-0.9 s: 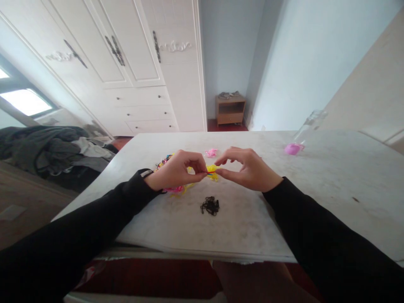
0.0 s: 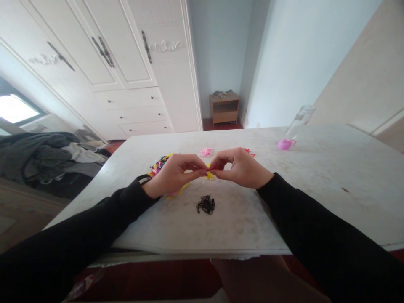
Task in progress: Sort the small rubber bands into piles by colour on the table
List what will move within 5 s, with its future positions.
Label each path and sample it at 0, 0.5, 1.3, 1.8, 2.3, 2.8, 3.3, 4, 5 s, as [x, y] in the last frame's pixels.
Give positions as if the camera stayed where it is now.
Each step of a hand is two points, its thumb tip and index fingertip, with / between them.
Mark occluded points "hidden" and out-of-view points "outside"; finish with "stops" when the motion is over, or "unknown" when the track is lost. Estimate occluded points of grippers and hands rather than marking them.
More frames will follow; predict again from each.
red rubber band: [208, 171] [207, 170] [209, 169] [207, 167] [228, 150] hidden hidden hidden hidden
red rubber band: hidden hidden hidden hidden hidden hidden hidden [189, 176] [208, 176]
left hand: [208, 172]/[207, 172] [207, 171]/[207, 172] [206, 172]/[205, 170] [207, 173]/[205, 170] [202, 165]/[201, 164] [185, 166]/[183, 169] [184, 180]/[184, 180] [189, 175]/[186, 177] [205, 175]/[203, 176]
right hand: [211, 174]/[211, 174] [224, 169]/[226, 169] [233, 166]/[232, 167] [218, 179]/[209, 172] [234, 148]/[229, 152] [249, 144]/[247, 150] [249, 143]/[245, 147] [243, 145]/[241, 150] [211, 177]/[212, 179]

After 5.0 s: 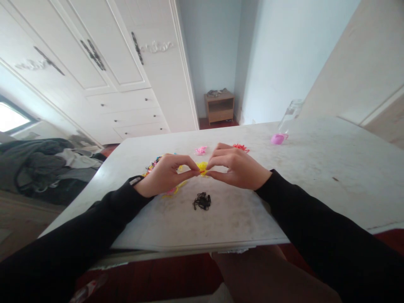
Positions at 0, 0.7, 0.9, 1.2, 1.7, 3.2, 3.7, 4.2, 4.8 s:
red rubber band: [203, 173] [207, 168] [215, 156] [216, 153] [241, 138] hidden hidden hidden hidden
left hand: [200, 172]/[198, 173] [199, 169]/[198, 169] [198, 169]/[197, 169] [198, 167]/[198, 168] [199, 168]/[199, 166] [173, 160]/[177, 161] [175, 156]/[178, 156] [181, 158]/[182, 156] [184, 156]/[182, 155]
right hand: [205, 173]/[207, 175] [212, 167]/[213, 172] [222, 156]/[223, 160] [223, 154]/[225, 158] [248, 138]/[247, 142] [244, 145]/[245, 149] stops

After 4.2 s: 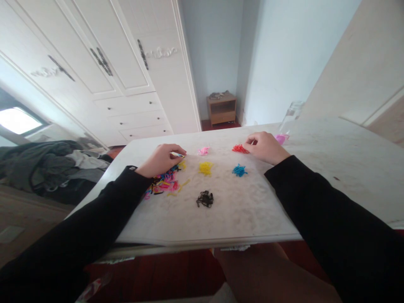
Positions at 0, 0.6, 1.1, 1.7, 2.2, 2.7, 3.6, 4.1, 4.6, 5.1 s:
black rubber band: [184, 156] [186, 155] [199, 185] [204, 185] hidden hidden hidden hidden hidden hidden
red rubber band: hidden hidden hidden hidden hidden hidden [207, 178] [214, 159] [215, 159] [231, 147]
left hand: [185, 158]/[186, 157] [188, 156]/[186, 155] [200, 169]/[198, 167] [203, 185]/[203, 184] [206, 188]/[208, 183] [208, 179]/[207, 165] [208, 182]/[208, 171] [202, 166]/[199, 158] [204, 165]/[200, 158] [198, 165]/[199, 159]
right hand: [245, 146]/[245, 150] [243, 146]/[244, 151] [219, 161]/[222, 166] [222, 161]/[225, 165] [221, 163]/[224, 168] [210, 179]/[214, 180] [207, 179]/[207, 183] [220, 160]/[221, 164] [221, 161]/[221, 164] [237, 149]/[237, 152]

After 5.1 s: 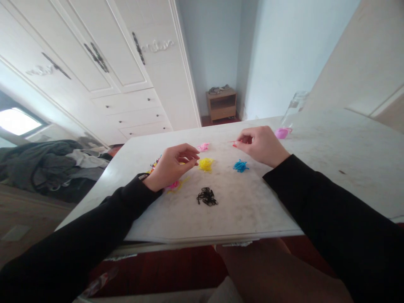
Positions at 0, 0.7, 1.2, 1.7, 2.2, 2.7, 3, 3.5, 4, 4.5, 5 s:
black rubber band: hidden hidden hidden hidden hidden hidden hidden hidden hidden [176, 153] [193, 166]
blue rubber band: hidden hidden hidden hidden hidden hidden hidden hidden hidden [174, 140] [193, 156]
left hand: [198, 161]/[199, 155] [185, 163]/[181, 167] [187, 182]/[185, 180] [178, 172]/[174, 174] [181, 153]/[179, 149] [179, 150]/[180, 145] [174, 145]/[168, 145] [178, 152]/[172, 148] [178, 152]/[173, 148] [180, 147]/[171, 139] [199, 163]/[190, 150]
right hand: [238, 143]/[238, 147] [250, 141]/[253, 145] [251, 139]/[252, 145] [252, 140]/[252, 146] [252, 141]/[252, 146] [252, 142]/[252, 148] [252, 142]/[252, 148] [251, 142]/[251, 148] [250, 143]/[253, 149] [247, 141]/[249, 148] [207, 179]/[197, 172]

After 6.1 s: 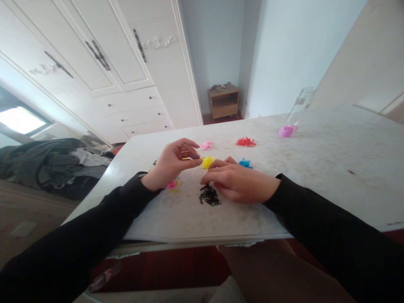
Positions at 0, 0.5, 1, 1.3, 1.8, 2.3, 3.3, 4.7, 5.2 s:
blue rubber band: [195, 157] [199, 163] [204, 160] [206, 157] [211, 154] [226, 145] [244, 159] hidden hidden
left hand: [204, 164]/[198, 150] [207, 169]/[202, 153] [207, 173]/[204, 153] [207, 172]/[204, 152] [206, 167]/[203, 156] [206, 160]/[202, 160] [186, 146]/[185, 144] [182, 161]/[181, 162] [181, 158]/[179, 160]
right hand: [218, 184]/[203, 189] [216, 175]/[203, 174] [213, 182]/[194, 170] [213, 178]/[195, 168] [218, 162]/[206, 153] [232, 148]/[222, 143] [237, 145]/[241, 159] stops

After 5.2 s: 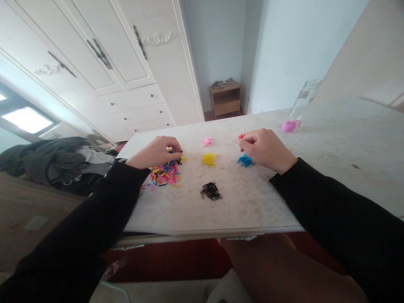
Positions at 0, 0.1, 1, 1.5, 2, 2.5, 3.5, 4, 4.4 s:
black rubber band: [181, 151] [181, 150] [185, 150] [185, 146] [208, 156] [207, 153] hidden hidden hidden
left hand: [183, 154]/[180, 156] [182, 153]/[180, 154] [185, 151]/[184, 151] [182, 147]/[182, 148] [207, 156]/[207, 158] [207, 153]/[208, 154] [188, 151]/[188, 154] [176, 165]/[179, 165] [177, 166]/[175, 167]

